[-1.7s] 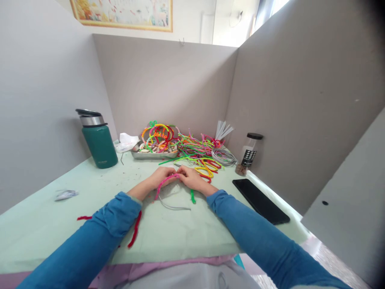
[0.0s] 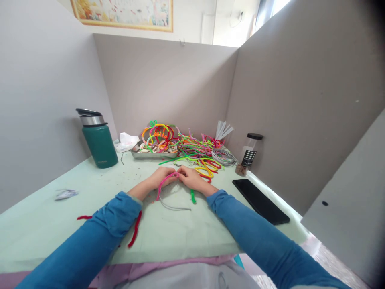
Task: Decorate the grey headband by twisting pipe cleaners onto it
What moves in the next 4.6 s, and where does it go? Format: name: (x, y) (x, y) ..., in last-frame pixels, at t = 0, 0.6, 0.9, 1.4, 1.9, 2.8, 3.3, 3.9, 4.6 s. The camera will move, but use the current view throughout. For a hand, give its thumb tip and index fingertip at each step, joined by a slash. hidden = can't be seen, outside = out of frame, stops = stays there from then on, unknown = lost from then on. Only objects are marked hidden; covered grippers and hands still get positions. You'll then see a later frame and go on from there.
pink pipe cleaner: (165, 178) (165, 177) (167, 173) (167, 170) stops

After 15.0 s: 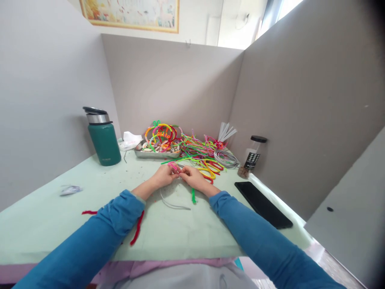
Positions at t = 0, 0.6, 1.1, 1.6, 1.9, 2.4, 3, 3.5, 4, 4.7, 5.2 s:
pink pipe cleaner: (173, 167) (174, 169) (175, 169) (174, 171) (174, 171) (168, 162) (168, 162) (168, 162) (169, 162) (169, 162) (177, 175)

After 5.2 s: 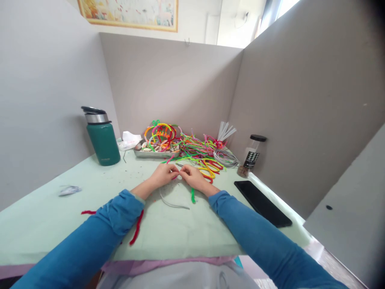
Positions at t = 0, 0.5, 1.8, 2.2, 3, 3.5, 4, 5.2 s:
left hand: (178, 173)/(177, 175) (180, 174)/(178, 177) (180, 174)/(176, 179) (180, 174)/(175, 180) (181, 175)/(175, 181) (176, 178)/(177, 178) (178, 179)/(178, 179) (183, 180)/(178, 178)

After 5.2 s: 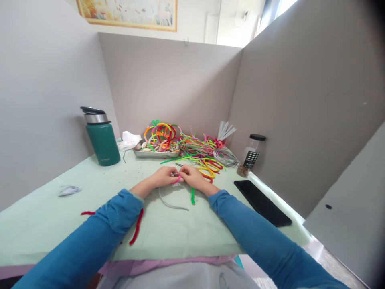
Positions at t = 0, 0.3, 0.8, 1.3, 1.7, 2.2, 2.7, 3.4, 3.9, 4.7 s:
pink pipe cleaner: (178, 179) (176, 177) (169, 166) (169, 166) (172, 165) (172, 166) (173, 167) (173, 174) (176, 169) (177, 168)
left hand: (183, 180)/(178, 178) (183, 173)/(176, 180) (182, 169)/(178, 180) (181, 175)/(177, 181) (180, 172)/(176, 181) (179, 171)/(173, 180) (181, 171)/(174, 179) (181, 170)/(176, 178) stops

